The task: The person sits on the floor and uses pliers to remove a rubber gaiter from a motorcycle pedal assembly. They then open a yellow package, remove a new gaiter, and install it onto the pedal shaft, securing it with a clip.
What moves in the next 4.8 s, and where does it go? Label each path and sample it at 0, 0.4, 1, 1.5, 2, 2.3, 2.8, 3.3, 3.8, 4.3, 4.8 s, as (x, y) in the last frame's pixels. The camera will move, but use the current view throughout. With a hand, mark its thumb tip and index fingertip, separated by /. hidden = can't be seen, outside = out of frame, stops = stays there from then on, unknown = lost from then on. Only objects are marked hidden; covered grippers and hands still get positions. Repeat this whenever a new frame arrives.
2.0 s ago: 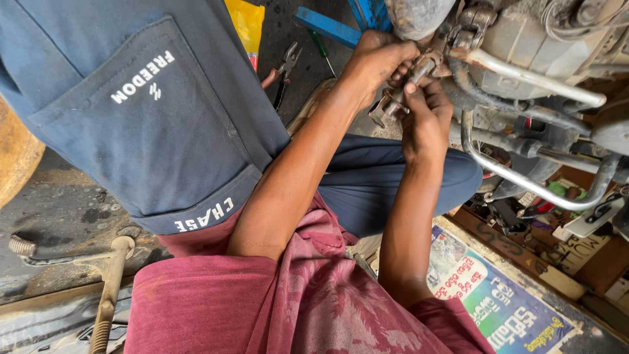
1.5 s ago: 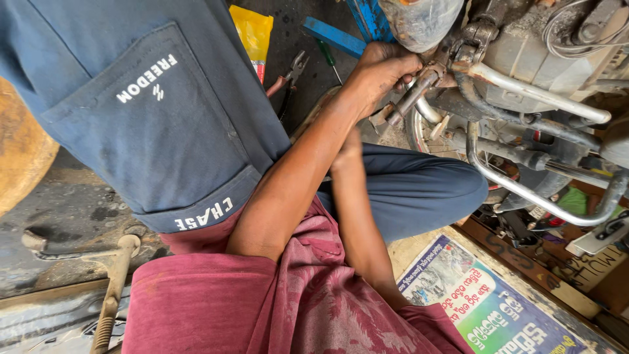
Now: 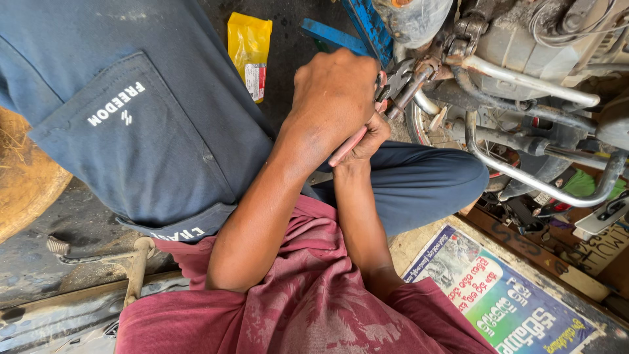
red and black handled pliers: (381, 101) (359, 142) (394, 89) (386, 89) (376, 97) (369, 114) (370, 119) (391, 88) (381, 94) (384, 91) (382, 102)
left hand: (373, 94)/(365, 83) (377, 92)/(374, 79) (371, 96)/(370, 84) (389, 73)/(370, 75) (384, 59)/(363, 48) (378, 41)/(355, 30) (395, 82)/(368, 90) (393, 88)/(371, 91) (380, 58)/(367, 62) (387, 42)/(372, 54) (392, 75)/(380, 74)
right hand: (359, 114)/(376, 83) (374, 113)/(358, 95) (374, 95)/(365, 82) (358, 107)/(376, 82) (356, 110)/(367, 92) (349, 136)/(335, 108) (346, 110)/(347, 116) (372, 103)/(367, 84) (352, 105)/(339, 90) (358, 111)/(371, 95) (356, 109)/(352, 121)

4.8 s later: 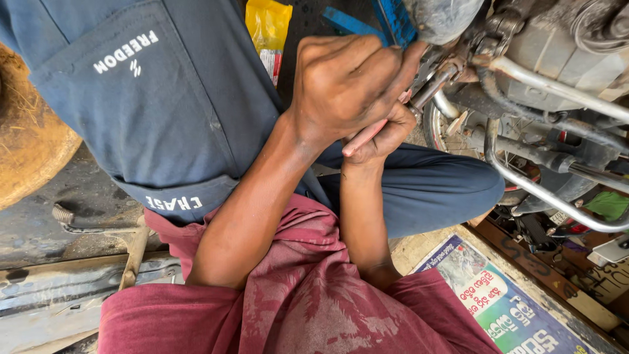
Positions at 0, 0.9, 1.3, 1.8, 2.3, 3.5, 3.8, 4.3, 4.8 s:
red and black handled pliers: (398, 100) (415, 84) hidden hidden hidden (418, 87) (398, 88) (349, 127) (326, 126)
left hand: (411, 71)/(398, 68) (422, 51)/(399, 64) (419, 54)/(388, 69) (416, 57)/(395, 65) (425, 72)/(399, 75) (442, 102)/(419, 102) (425, 101)/(409, 89) (354, 110)/(324, 85) (355, 59)/(357, 52)
right hand: (372, 106)/(366, 118) (392, 93)/(393, 79) (391, 94)/(396, 69) (394, 90)/(394, 74) (395, 92)/(394, 79) (399, 105)/(391, 91) (379, 100)/(366, 87) (306, 168)/(287, 151) (306, 173)/(298, 148)

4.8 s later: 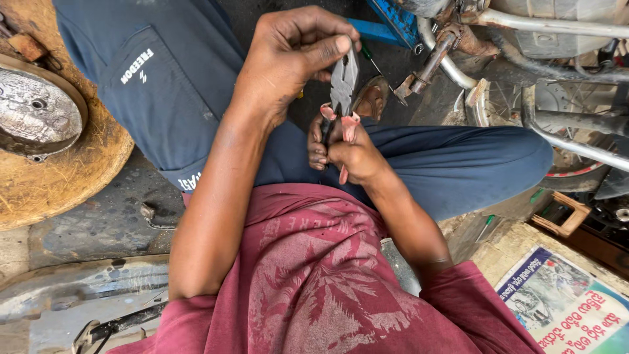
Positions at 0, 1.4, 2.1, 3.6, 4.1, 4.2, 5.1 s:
red and black handled pliers: (340, 113) (241, 27) (269, 25) outside outside outside (373, 71)
left hand: (346, 42)/(349, 37) (206, 15)/(228, 15) (241, 5)/(269, 26) (428, 70)/(430, 38) outside/(182, 32) outside/(178, 30) (378, 121)/(381, 114)
right hand: (330, 160)/(320, 138) (230, 25)/(250, 35) (274, 47)/(261, 17) (452, 52)/(454, 54) (404, 65)/(410, 52) (406, 63)/(401, 54) (430, 82)/(423, 70)

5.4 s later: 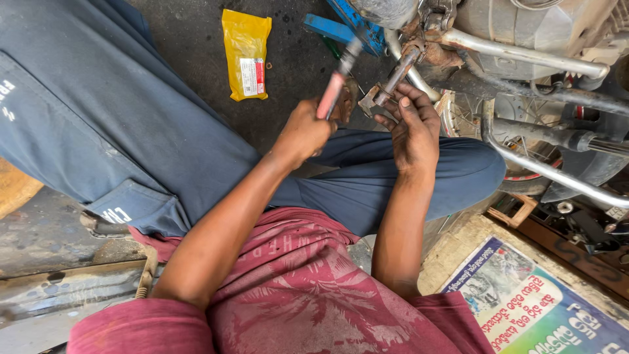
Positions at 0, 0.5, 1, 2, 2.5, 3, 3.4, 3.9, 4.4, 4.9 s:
red and black handled pliers: (336, 84) (349, 84) (360, 89) (341, 76) (273, 80) (285, 76) (276, 90) (284, 84) (285, 89) (287, 94)
rusty metal footpeg shaft: (392, 81) (394, 79) (394, 80) (403, 126) (353, 101) (342, 140) (250, 56) (201, 9) outside outside
small rusty pivot pin: hidden hidden (423, 58) (391, 99) (368, 102) (350, 104) hidden hidden hidden hidden
yellow plastic package: (246, 55) (246, 55) (246, 55) (246, 55) (246, 55) (246, 55) (246, 55) (244, 55) (332, 97) (516, 313)
left hand: (331, 117)/(340, 106) (335, 125)/(334, 123) (339, 139)/(346, 128) (311, 112)/(314, 102) (285, 94)/(260, 90) (294, 86)/(276, 75) (304, 106)/(284, 89) (289, 114)/(280, 108) (307, 76)/(300, 63) (431, 315)/(445, 319)
right hand: (404, 100)/(400, 88) (402, 99)/(398, 89) (429, 61)/(431, 57) (403, 102)/(403, 98) (336, 75)/(354, 74) (341, 104)/(342, 101) (209, 5)/outside (221, 40)/(240, 20) (282, 114)/(299, 60) (427, 246)/(479, 224)

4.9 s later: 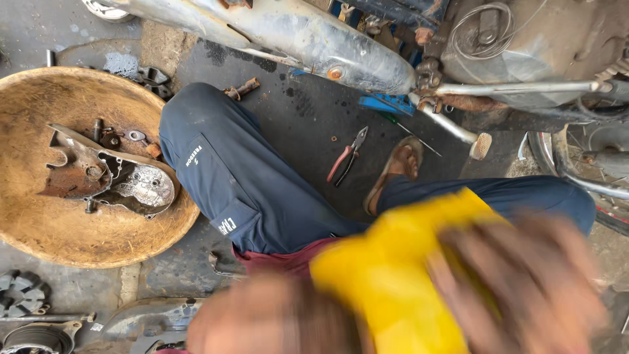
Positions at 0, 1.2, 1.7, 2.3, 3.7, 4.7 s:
yellow plastic package: (408, 270) (462, 167) (443, 169) (384, 124) (418, 114) (362, 93)
left hand: (341, 267)/(342, 263) (412, 106)/(419, 106) (407, 123)/(407, 110) (384, 115)/(386, 103) (397, 102)/(403, 82) (342, 108)/(353, 95)
right hand: (412, 256)/(431, 224) (416, 177)/(452, 107) (399, 121)/(409, 113) (373, 124)/(375, 114) (421, 99)/(444, 97) (364, 93)/(384, 51)

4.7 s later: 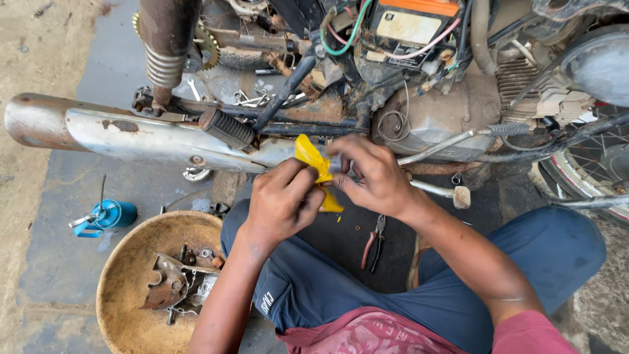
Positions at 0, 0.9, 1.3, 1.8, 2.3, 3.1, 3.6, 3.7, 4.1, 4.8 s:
yellow plastic package: (316, 171) (347, 186) (326, 196) (340, 211) (337, 180) (314, 178) (300, 192) stops
new black ribbed rubber footpeg: hidden hidden hidden (330, 193) (338, 173) (383, 184) (367, 204) (365, 196) (374, 212) (368, 219)
left hand: (319, 186)/(319, 176) (332, 194)/(329, 188) (317, 187)/(326, 173) (311, 186)/(313, 178) (355, 220)/(337, 170) (284, 206)/(288, 170) (360, 235)/(333, 180) (371, 216)/(360, 189) (381, 240)/(371, 212) (380, 228)/(360, 196)
right hand: (332, 175)/(332, 149) (352, 178)/(362, 151) (348, 189)/(340, 180) (353, 189)/(352, 186) (359, 161)/(362, 159) (410, 179)/(417, 166) (406, 179)/(401, 173) (401, 170)/(389, 169) (392, 196)/(389, 188) (382, 207)/(380, 199)

